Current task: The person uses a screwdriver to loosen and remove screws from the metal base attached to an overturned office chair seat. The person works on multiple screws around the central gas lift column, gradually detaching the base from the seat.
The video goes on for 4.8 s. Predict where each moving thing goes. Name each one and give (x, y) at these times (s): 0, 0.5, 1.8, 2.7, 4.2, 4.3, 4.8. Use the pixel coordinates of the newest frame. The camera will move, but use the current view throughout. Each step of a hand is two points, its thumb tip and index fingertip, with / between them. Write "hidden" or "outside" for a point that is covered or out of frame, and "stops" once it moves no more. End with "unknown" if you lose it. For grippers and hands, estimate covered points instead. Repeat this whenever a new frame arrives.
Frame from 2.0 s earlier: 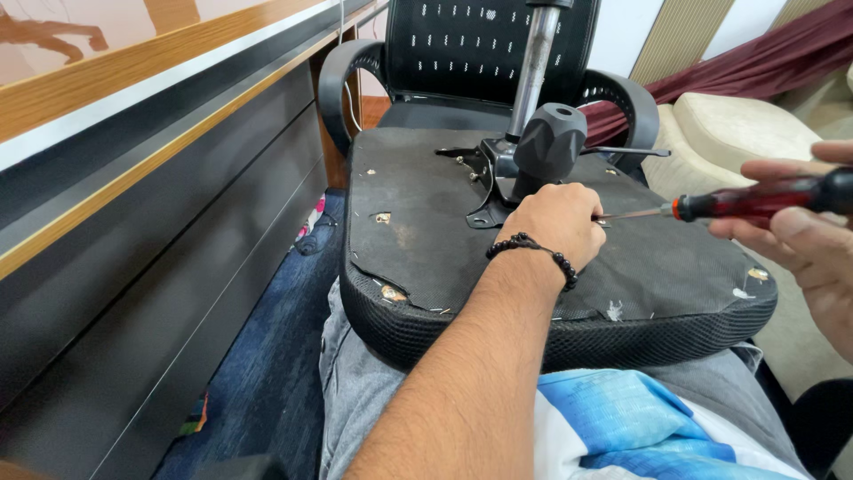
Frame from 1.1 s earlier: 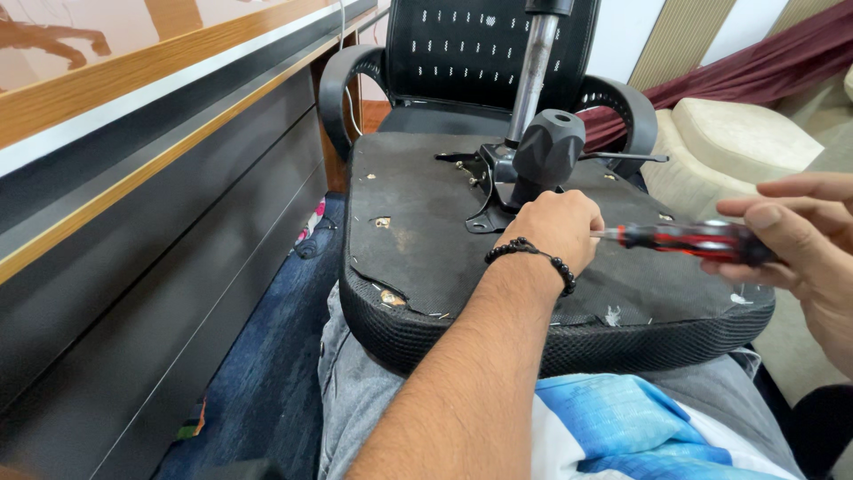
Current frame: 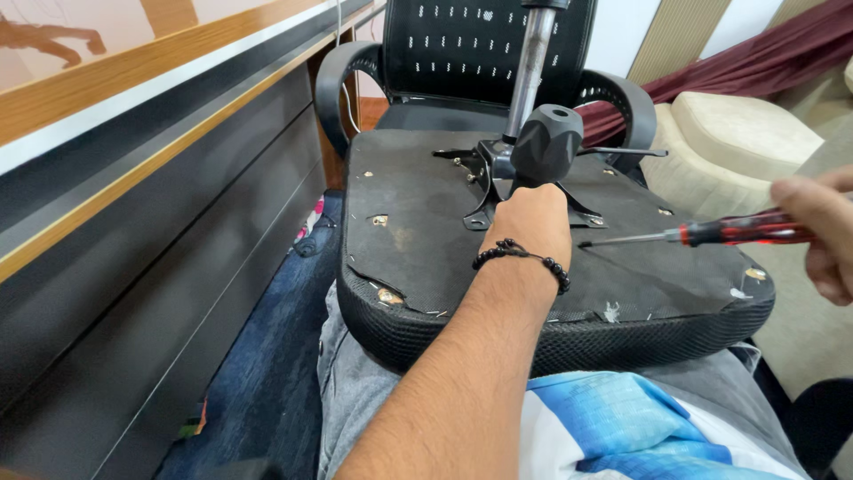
red and black screwdriver: (720, 232) (689, 207) (727, 186) (719, 162) (666, 123) stops
left hand: (545, 219)/(549, 215) (577, 234)/(567, 227) (608, 229)/(580, 225) (616, 222)/(593, 225) (607, 211)/(597, 214) (611, 214)/(598, 213) (615, 215)/(602, 211)
right hand: (791, 200)/(800, 228) (716, 224)/(708, 196) (770, 171)/(764, 154) (753, 143)/(755, 126) (749, 90)/(647, 146) (749, 79)/(649, 136) (717, 68)/(664, 153)

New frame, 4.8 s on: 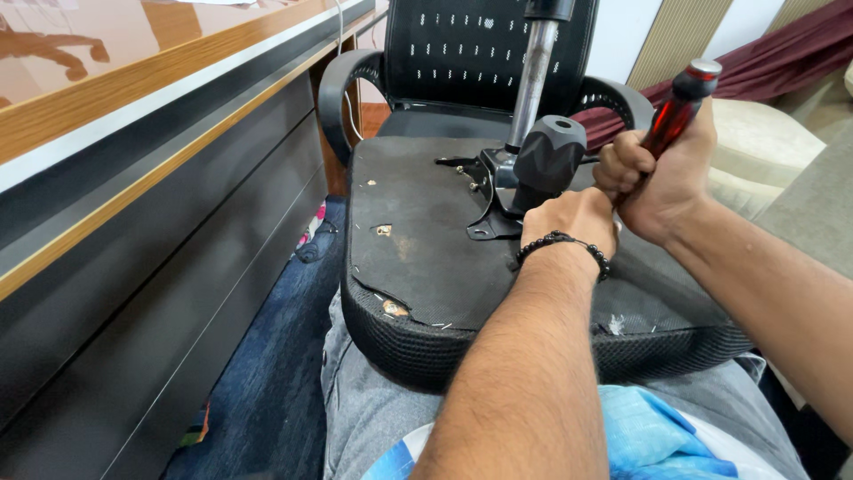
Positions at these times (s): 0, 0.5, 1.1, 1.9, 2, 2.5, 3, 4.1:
red and black screwdriver: (662, 131) (639, 121) (643, 118) (651, 117) stops
left hand: (610, 223)/(598, 220) (595, 208)/(592, 211) (602, 215)/(594, 213) (608, 218)/(598, 214) (609, 220)/(596, 215) (609, 218)/(595, 211) (600, 215)/(597, 211) (602, 221)/(595, 217)
right hand: (709, 81)/(658, 163) (682, 112)/(633, 146) (626, 146)/(625, 145) (642, 138)/(636, 140) (634, 145)/(656, 143) (625, 145)/(651, 137) (639, 140)/(630, 140) (650, 137)/(634, 143)

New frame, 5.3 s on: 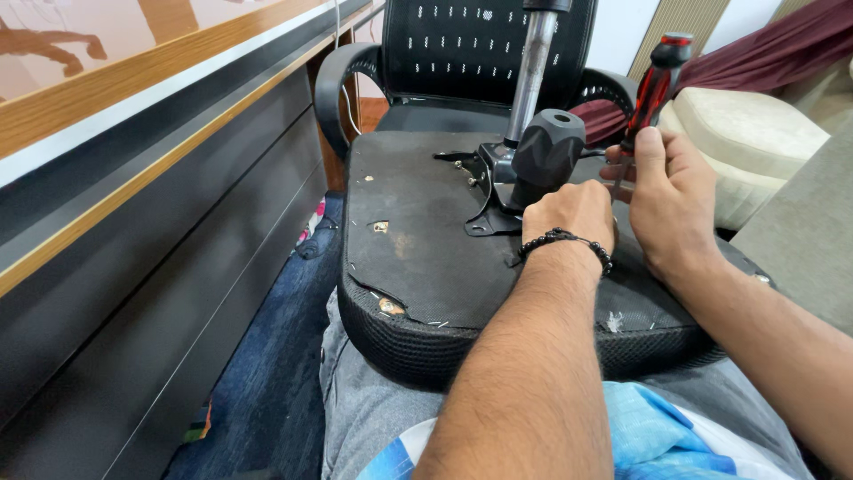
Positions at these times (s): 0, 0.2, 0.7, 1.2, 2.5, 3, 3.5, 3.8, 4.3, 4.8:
red and black screwdriver: (646, 111) (640, 111) (641, 109) (648, 109) (613, 123) (656, 110) (662, 110) (672, 115) (661, 108) (664, 112)
left hand: (597, 214)/(593, 213) (599, 208)/(594, 202) (600, 207)/(606, 191) (597, 213)/(593, 209) (597, 199)/(601, 196) (600, 201)/(593, 203) (601, 215)/(595, 211) stops
right hand: (644, 130)/(627, 135) (621, 142)/(646, 134) (612, 141)/(623, 137) (652, 132)/(629, 142) (601, 151)/(627, 139) (623, 137)/(631, 127) (652, 135)/(637, 119) (635, 138)/(660, 135) (668, 136)/(656, 126) (634, 138)/(659, 136)

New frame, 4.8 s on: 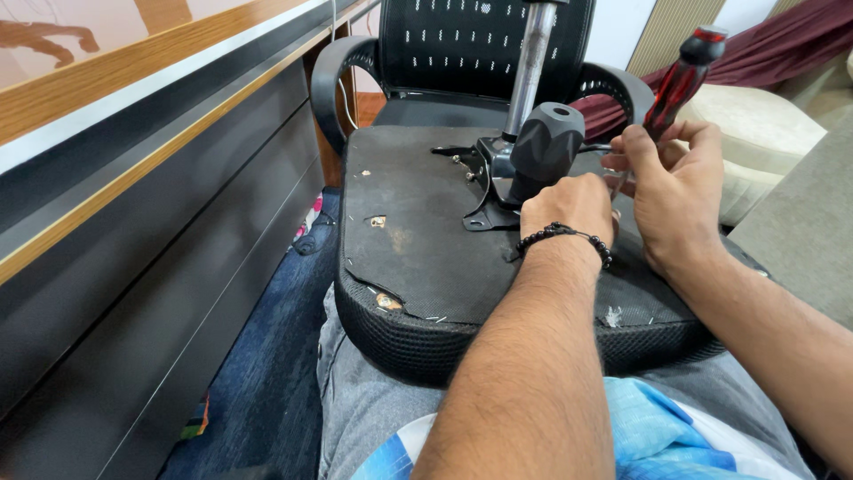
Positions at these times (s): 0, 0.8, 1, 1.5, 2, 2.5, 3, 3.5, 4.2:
right hand: (635, 132)/(660, 130) (649, 125)/(636, 125) (642, 126)/(650, 120) (655, 127)/(638, 123) (658, 124)/(635, 133) (651, 128)/(642, 123) (635, 127)/(659, 125) (667, 123)/(666, 119) (658, 129)/(657, 123)

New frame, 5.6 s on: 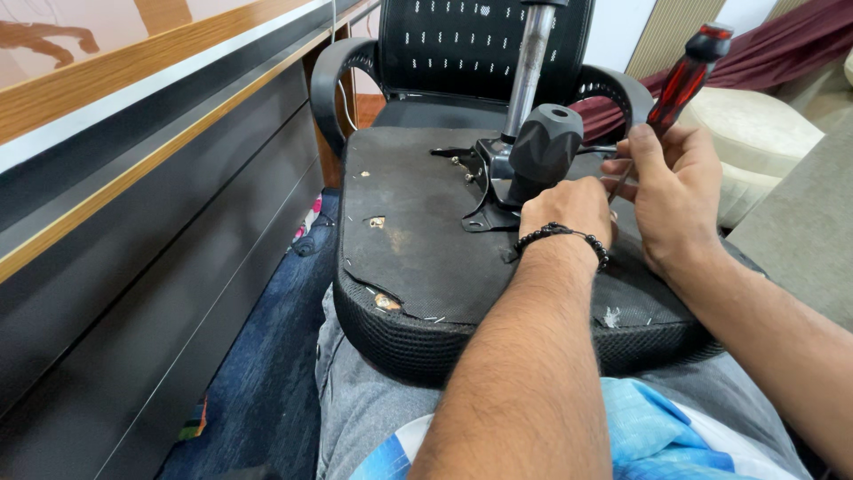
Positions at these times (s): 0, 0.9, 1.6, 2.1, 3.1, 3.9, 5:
right hand: (641, 129)/(647, 130) (659, 133)/(652, 119) (668, 128)/(657, 127) (656, 129)/(641, 122) (650, 120)/(634, 128) (651, 124)/(635, 125) (664, 128)/(655, 127)

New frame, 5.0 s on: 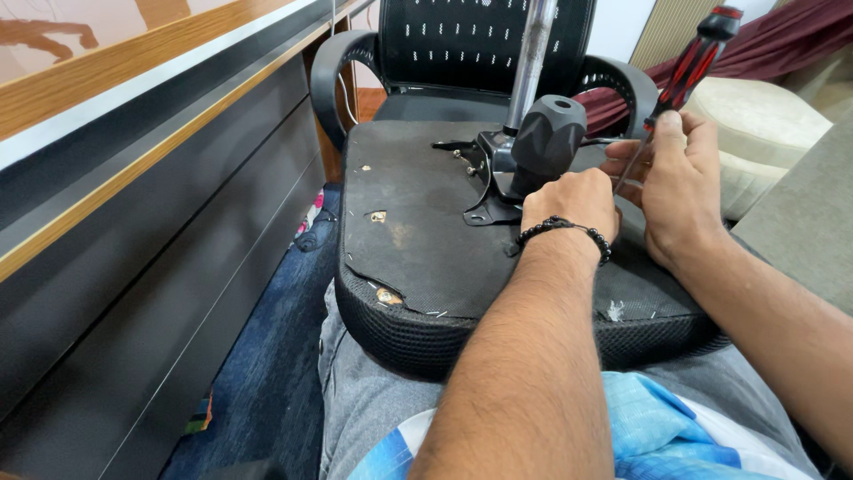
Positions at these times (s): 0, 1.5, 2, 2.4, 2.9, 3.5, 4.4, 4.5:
right hand: (669, 117)/(660, 116) (668, 116)/(656, 110) (673, 116)/(667, 112) (657, 116)/(653, 113) (649, 116)/(658, 112) (649, 120)/(642, 111) (643, 119)/(662, 111) (649, 119)/(652, 112)

